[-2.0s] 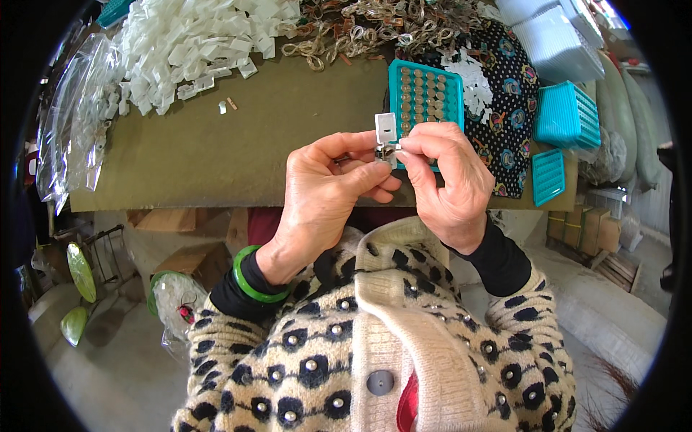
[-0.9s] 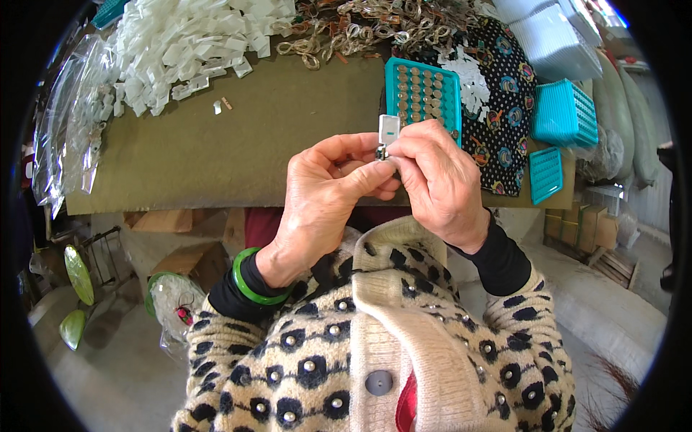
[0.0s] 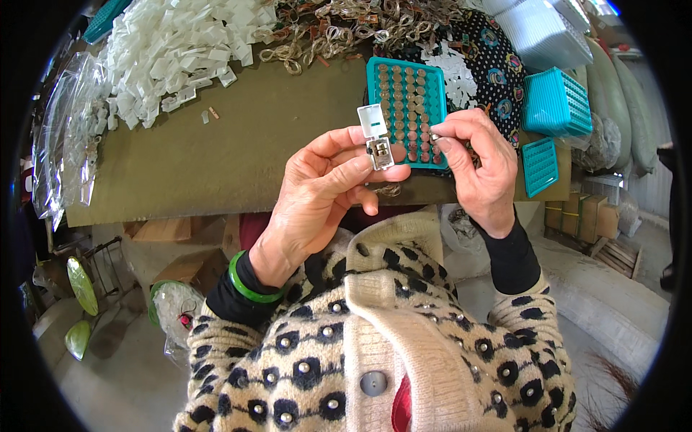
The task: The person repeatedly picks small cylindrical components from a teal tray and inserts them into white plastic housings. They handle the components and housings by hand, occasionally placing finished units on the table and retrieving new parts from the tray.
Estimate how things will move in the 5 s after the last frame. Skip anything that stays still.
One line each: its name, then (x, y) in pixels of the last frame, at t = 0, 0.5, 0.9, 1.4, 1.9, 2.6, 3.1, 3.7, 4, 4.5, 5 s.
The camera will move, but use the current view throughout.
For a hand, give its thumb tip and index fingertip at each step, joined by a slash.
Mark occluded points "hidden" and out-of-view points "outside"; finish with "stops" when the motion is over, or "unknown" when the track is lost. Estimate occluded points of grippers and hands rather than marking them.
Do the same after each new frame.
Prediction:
white hinged plastic housing: (376, 138) (376, 140) (375, 146) (368, 152) (369, 160) (366, 174) (370, 173) (348, 160) (357, 157) (367, 166) (367, 166)
silver button cell: (435, 137) (385, 148) hidden hidden hidden hidden hidden hidden hidden hidden hidden
small white plastic tab: hidden hidden hidden hidden hidden hidden hidden hidden (468, 106) (437, 134) (377, 157)
left hand: (361, 155)/(372, 132) (359, 159)/(369, 136) (359, 164)/(365, 143) (358, 170)/(357, 155) (349, 168)/(355, 152) (341, 161)/(350, 171) (349, 165)/(353, 174) (336, 166)/(334, 143) (343, 163)/(347, 142) (351, 161)/(361, 144) (344, 154)/(366, 143)
right hand: (442, 136)/(443, 130) (390, 149)/(394, 140) (381, 164)/(393, 154) (376, 144)/(365, 108) (376, 138)/(382, 129) (347, 182)/(354, 153) (346, 175)/(361, 154) (481, 109)/(478, 95) (474, 106)/(476, 102) (445, 141)/(445, 136) (391, 157)/(384, 152)

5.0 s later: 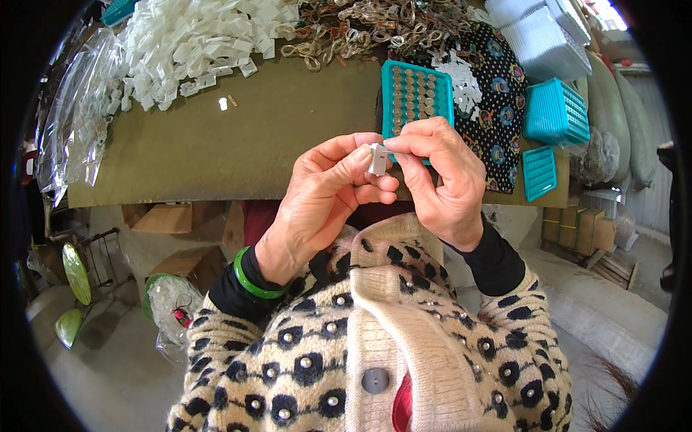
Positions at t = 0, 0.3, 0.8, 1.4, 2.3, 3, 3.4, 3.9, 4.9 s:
white hinged plastic housing: (378, 159) (376, 159) (378, 165) (369, 162) (340, 146) (339, 146) (326, 146) (307, 146) (300, 142)
coiled wire with small circuit board: hidden hidden hidden hidden hidden (365, 3) (342, 41) (357, 41) (350, 131)
small looped wire bundle: hidden hidden hidden hidden (312, 60) (276, 67) stops
left hand: (358, 146)/(378, 138) (354, 146)/(375, 138) (364, 152)/(375, 149) (354, 146)/(371, 148) (332, 134)/(347, 127) (339, 130)/(349, 122) (333, 126)/(342, 123) (306, 108)/(326, 96) (331, 128)/(322, 116)
right hand: (402, 151)/(397, 144) (402, 155)/(395, 147) (396, 159)/(397, 154) (386, 157)/(385, 152) (320, 51)/(326, 45) outside (355, 24)/(353, 25) (407, 20)/(396, 29) (360, 141)/(366, 127)

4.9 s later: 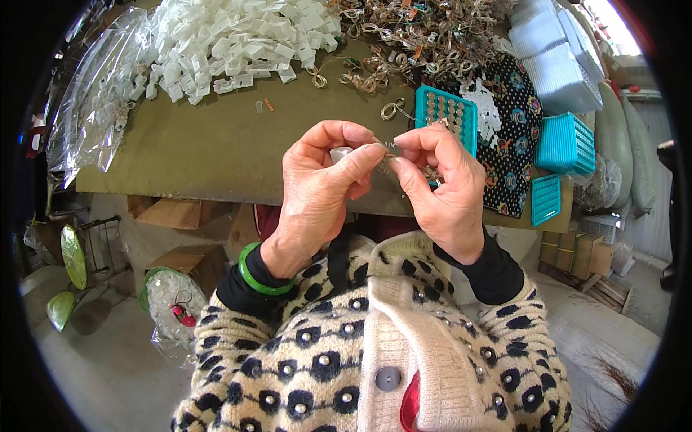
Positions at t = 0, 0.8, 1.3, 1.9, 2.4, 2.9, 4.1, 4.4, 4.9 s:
white hinged plastic housing: (341, 156) hidden hidden (294, 141) (339, 153) (335, 157) (340, 175) (340, 180) (339, 172)
white hinged plastic housing: hidden hidden hidden (332, 121) (366, 132) (364, 132) (353, 136) (353, 140) (363, 155)
coiled wire with small circuit board: (389, 151) (388, 164) (364, 167) (355, 152) (381, 141) (375, 149) (367, 147) (367, 152) (378, 171)
left hand: (372, 146)/(364, 133) (363, 161)/(372, 172) (286, 118)/(276, 111) (326, 137)/(313, 113) (353, 152)/(360, 125) (360, 163)/(353, 132) (347, 147)/(347, 144) (348, 151)/(348, 148) (367, 168)/(362, 135)
right hand: (396, 161)/(404, 149) (401, 171)/(403, 166) (373, 178)/(374, 165) (367, 160)/(363, 149) (388, 145)/(390, 138) (387, 150)/(387, 152) (378, 154)/(385, 148) (379, 155)/(385, 150) (389, 170)/(386, 160)

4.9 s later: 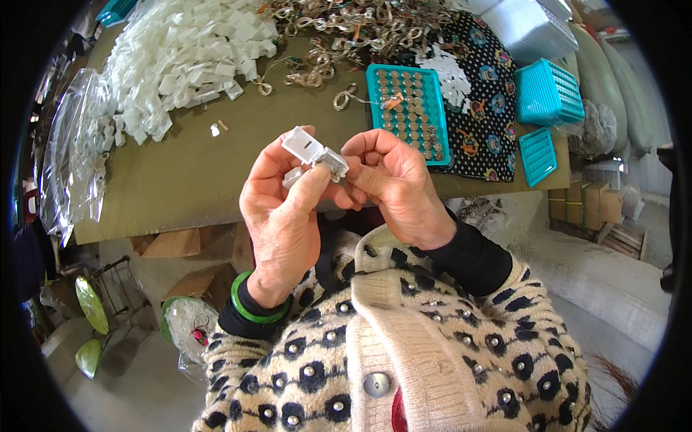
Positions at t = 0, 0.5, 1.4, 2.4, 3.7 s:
white hinged plastic housing: (293, 177) (318, 179) (342, 172) (344, 181) hidden
white hinged plastic housing: (316, 153) (351, 155) (373, 152) (380, 151) (370, 150)
coiled wire with small circuit board: (335, 166) (361, 182) (368, 177) (376, 170) (376, 172)
silver button cell: hidden (425, 146) (425, 145) (380, 167) hidden
left hand: (318, 167)/(310, 134) (342, 168)/(344, 158) (367, 174)/(368, 152) (380, 179)/(376, 155) (360, 171)/(363, 148)
right hand: (347, 162)/(344, 153) (430, 131)/(436, 128) (436, 141)/(440, 136) (394, 179)/(392, 166) (431, 139)/(442, 134)

